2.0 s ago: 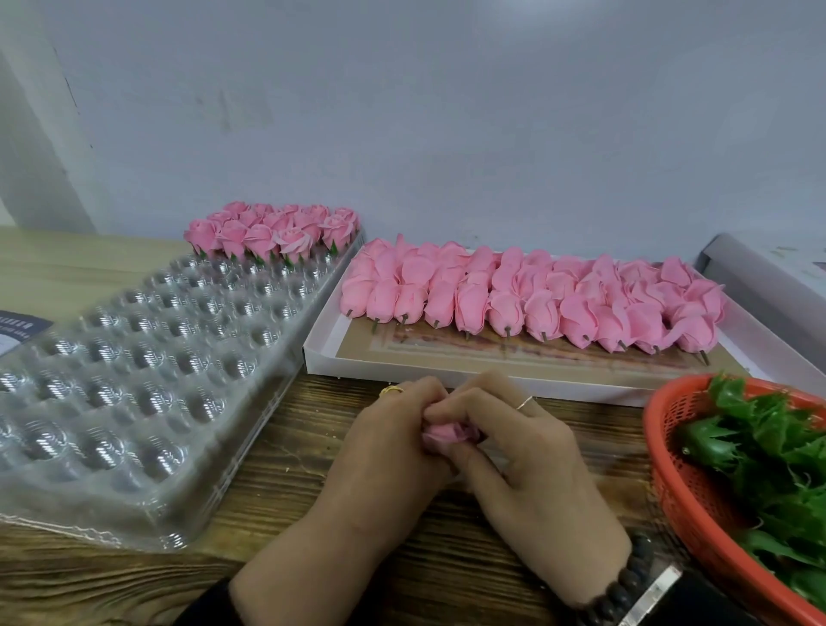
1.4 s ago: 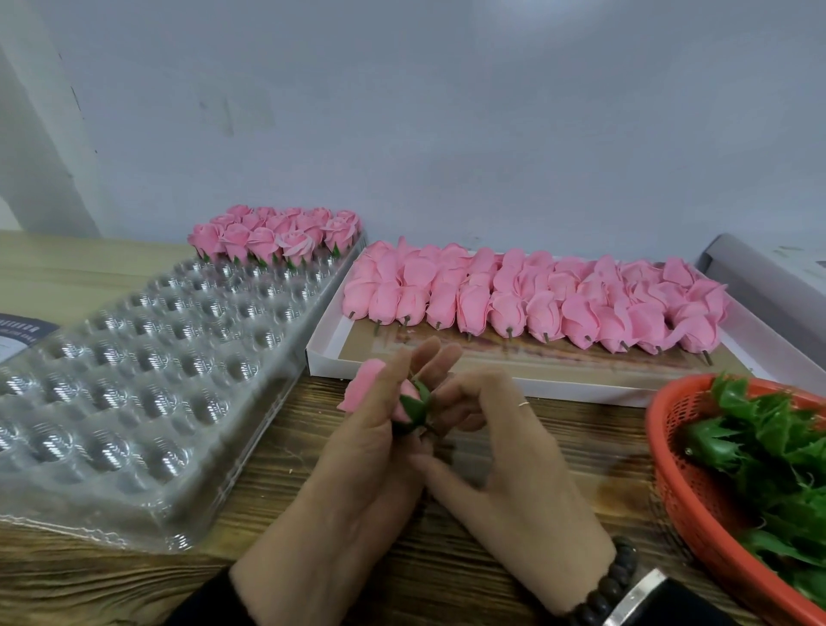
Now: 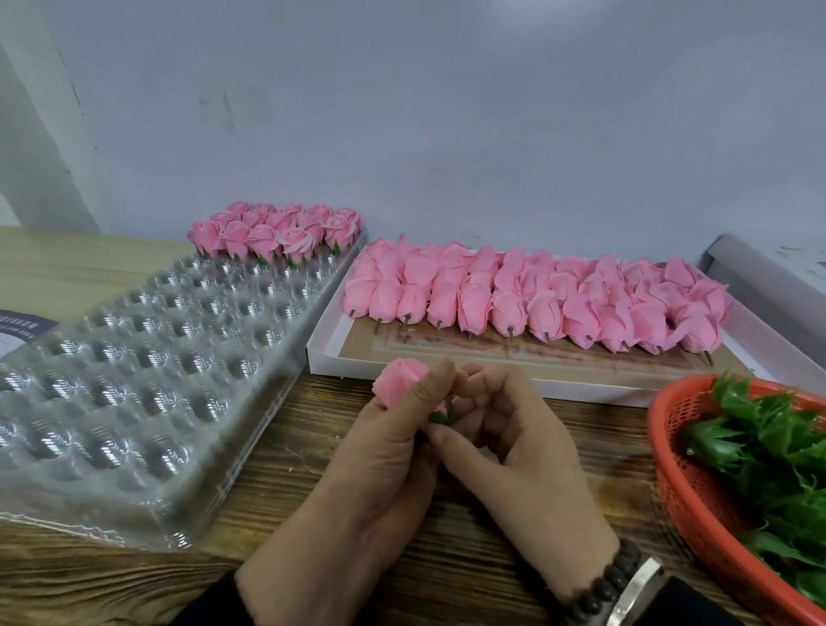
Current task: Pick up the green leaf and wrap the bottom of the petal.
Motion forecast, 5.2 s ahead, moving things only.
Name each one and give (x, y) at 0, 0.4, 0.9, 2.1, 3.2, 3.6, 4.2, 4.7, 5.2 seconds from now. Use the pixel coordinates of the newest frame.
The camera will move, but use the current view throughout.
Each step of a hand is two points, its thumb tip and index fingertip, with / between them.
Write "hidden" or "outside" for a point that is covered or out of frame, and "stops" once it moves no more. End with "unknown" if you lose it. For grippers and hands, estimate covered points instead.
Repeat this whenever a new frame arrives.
pink rose with green sepal: (410, 390) (406, 385) (444, 415) (462, 425) (457, 415) (495, 438) (467, 419) (496, 434) (474, 431)
left hand: (458, 373)/(479, 380) (485, 391)/(479, 389) (460, 436)/(467, 394) (509, 448)/(501, 450) (491, 429)/(497, 437) (501, 436)/(553, 426) (510, 432)/(517, 442) (514, 447)/(545, 418) (514, 438)/(514, 450)
right hand: (416, 435)/(443, 401) (424, 428)/(423, 406) (428, 431)/(417, 377) (509, 382)/(464, 350) (455, 411)/(439, 354) (453, 400)/(412, 396) (415, 466)/(427, 361) (444, 401)/(410, 404) (426, 487)/(428, 358)

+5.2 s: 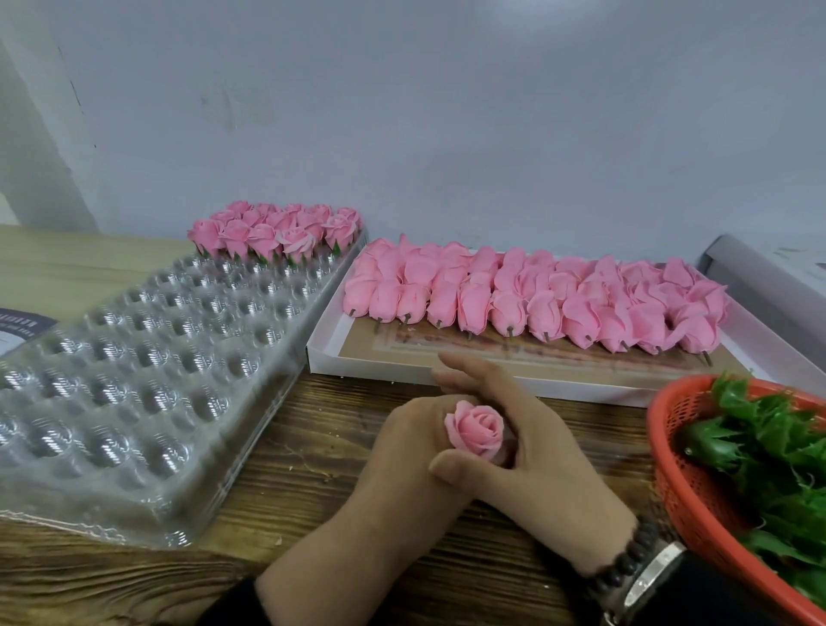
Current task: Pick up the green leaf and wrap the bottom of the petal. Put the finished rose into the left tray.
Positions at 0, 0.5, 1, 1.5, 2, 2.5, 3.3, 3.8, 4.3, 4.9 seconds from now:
pink rose with green sepal: (475, 430) (471, 423) (467, 415) (391, 383) (399, 391) (404, 394) (435, 376) (421, 382) (305, 218) (335, 235)
left hand: (515, 436)/(514, 448) (507, 425)/(538, 436) (516, 428)/(524, 432) (464, 370)/(469, 365) (457, 368)/(465, 343) (468, 376)/(473, 355) (498, 386)/(471, 367) (442, 376)/(443, 378) (321, 220)/(316, 208) (327, 235)/(331, 233)
right hand: (427, 485)/(429, 357) (458, 397)/(412, 389) (445, 486)/(436, 343) (421, 441)/(438, 401) (428, 437)/(436, 402) (430, 436)/(433, 406) (439, 425)/(461, 392) (436, 434)/(449, 396) (438, 439)/(445, 382) (442, 443)/(435, 430)

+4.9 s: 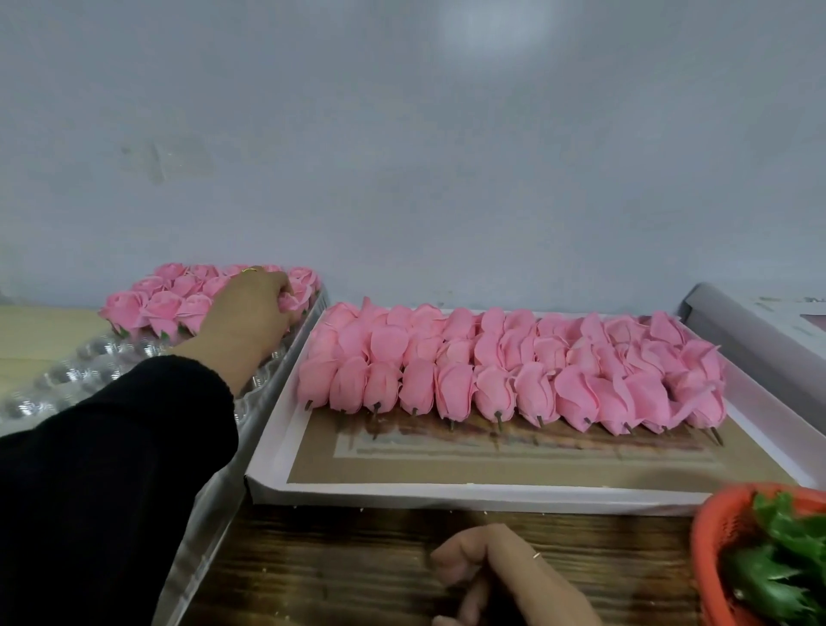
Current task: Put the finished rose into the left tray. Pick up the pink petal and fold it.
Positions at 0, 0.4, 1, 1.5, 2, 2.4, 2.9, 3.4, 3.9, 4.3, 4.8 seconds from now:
pink rose with green sepal: (289, 303) (294, 302) (298, 310) (290, 313) (280, 318) stops
pink petal bud: (314, 385) (314, 385) (314, 385) (314, 385) (321, 382) (326, 377) (337, 379) (331, 380) (436, 509) (497, 549) (480, 593)
pink petal bud: (348, 387) (348, 387) (348, 387) (348, 387) (348, 387) (348, 387) (348, 387) (370, 387) (343, 431) stops
left hand: (279, 305)/(283, 301) (280, 307)/(284, 309) (289, 306)/(292, 292) (297, 331)/(293, 328) (315, 387)/(315, 386) (310, 368)/(306, 359) (329, 374)/(328, 349) (344, 388)/(313, 384) (473, 531)/(419, 527) (499, 577)/(496, 589) outside/(489, 508)
right hand: (433, 611)/(424, 610) (471, 535)/(446, 562) (432, 575)/(430, 595) outside/(426, 537) outside/(431, 597) outside/(432, 593) outside/(438, 601) (444, 616)/(437, 594) (463, 572)/(435, 562) (492, 541)/(481, 512) (460, 623)/(451, 609)

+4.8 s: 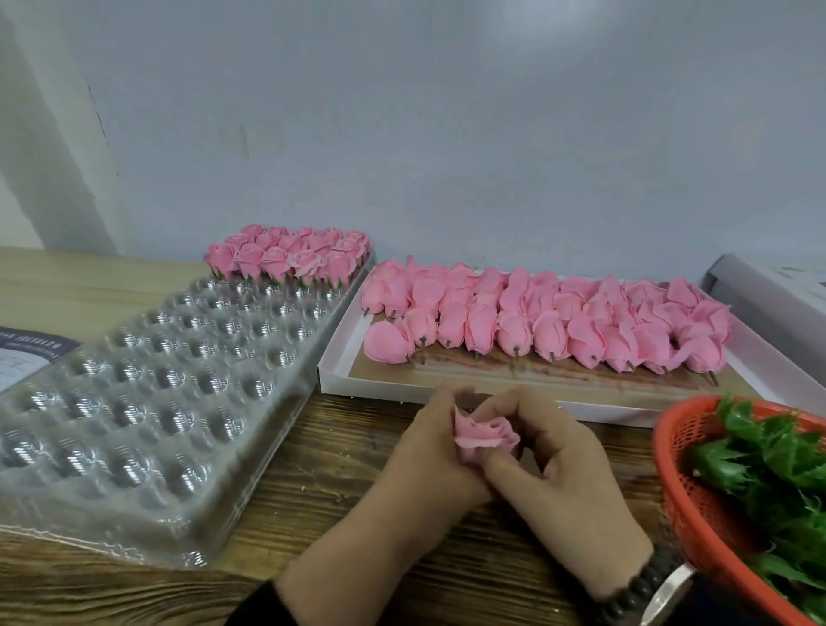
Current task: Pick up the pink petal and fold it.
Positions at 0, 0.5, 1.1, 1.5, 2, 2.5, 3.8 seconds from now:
pink petal bud: (484, 436) (408, 399) (436, 417) (439, 423) (453, 417) (468, 449) (468, 440)
left hand: (524, 473)/(496, 390) (469, 386)/(470, 387) (489, 378)/(493, 395) (497, 382)/(500, 400) (497, 429)/(470, 409) (500, 478)/(474, 339) unknown
right hand: (468, 450)/(461, 432) (434, 456)/(462, 411) (420, 449)/(438, 426) (441, 441)/(435, 454) (466, 453)/(453, 396) (456, 478)/(444, 424) (473, 438)/(488, 432)

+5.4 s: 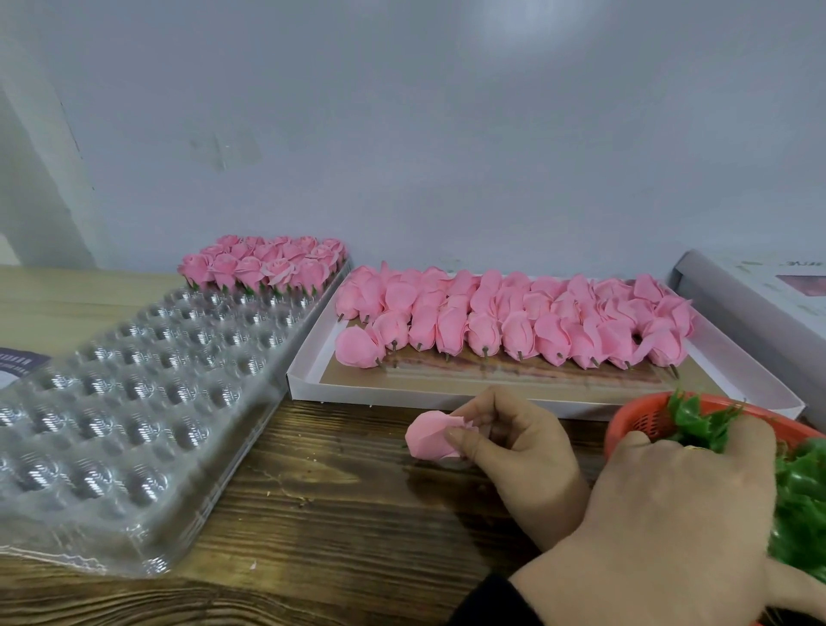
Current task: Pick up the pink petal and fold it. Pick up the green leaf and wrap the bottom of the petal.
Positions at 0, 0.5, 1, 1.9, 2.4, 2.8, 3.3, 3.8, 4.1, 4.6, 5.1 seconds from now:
pink petal bud: (435, 436) (435, 435) (454, 437) (462, 413) (458, 419) (466, 418) (441, 461) (393, 422) (379, 424) (392, 423) (394, 422)
green leaf sepal: hidden hidden (453, 382) (415, 415) (435, 416) (438, 418) (426, 438) (415, 458) (409, 450) (410, 465) (424, 454)
right hand: (444, 433)/(449, 427) (442, 432)/(449, 425) (449, 427)/(458, 420) (463, 425)/(474, 420) (455, 430)/(457, 432) (469, 428)/(471, 432) (423, 472)/(423, 476) (455, 431)/(444, 401) (391, 495)/(412, 450) (399, 464)/(415, 452) (399, 477)/(408, 461)

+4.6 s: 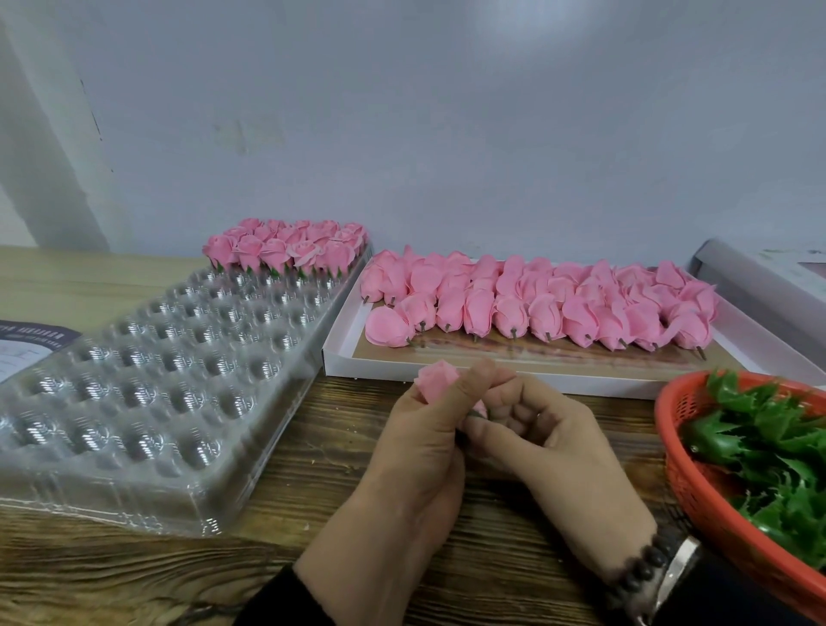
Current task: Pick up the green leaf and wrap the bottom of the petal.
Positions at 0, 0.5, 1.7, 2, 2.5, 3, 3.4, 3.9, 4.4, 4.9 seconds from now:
pink petal bud: (447, 390) (446, 389) (489, 409) (493, 402) (502, 390) (480, 407) (501, 397) (493, 406) (474, 418) (483, 422)
green leaf sepal: (466, 430) (477, 420) (469, 436) (456, 416) (456, 404) (462, 417) (459, 404) (469, 413) hidden hidden
left hand: (506, 371)/(510, 407) (504, 377)/(514, 387) (515, 454)/(474, 348) (512, 434)/(480, 373) (483, 422)/(484, 368) (498, 422)/(493, 354) (503, 430)/(490, 352) (500, 434)/(507, 357) (501, 443)/(504, 431) (508, 443)/(518, 440)
right hand: (454, 428)/(466, 419) (457, 440)/(460, 428) (491, 403)/(502, 385) (501, 396)/(508, 378) (505, 382)/(523, 371) (491, 403)/(488, 406) (509, 392)/(520, 390) (498, 402)/(506, 404) (475, 417)/(476, 422) (472, 421)/(465, 406)

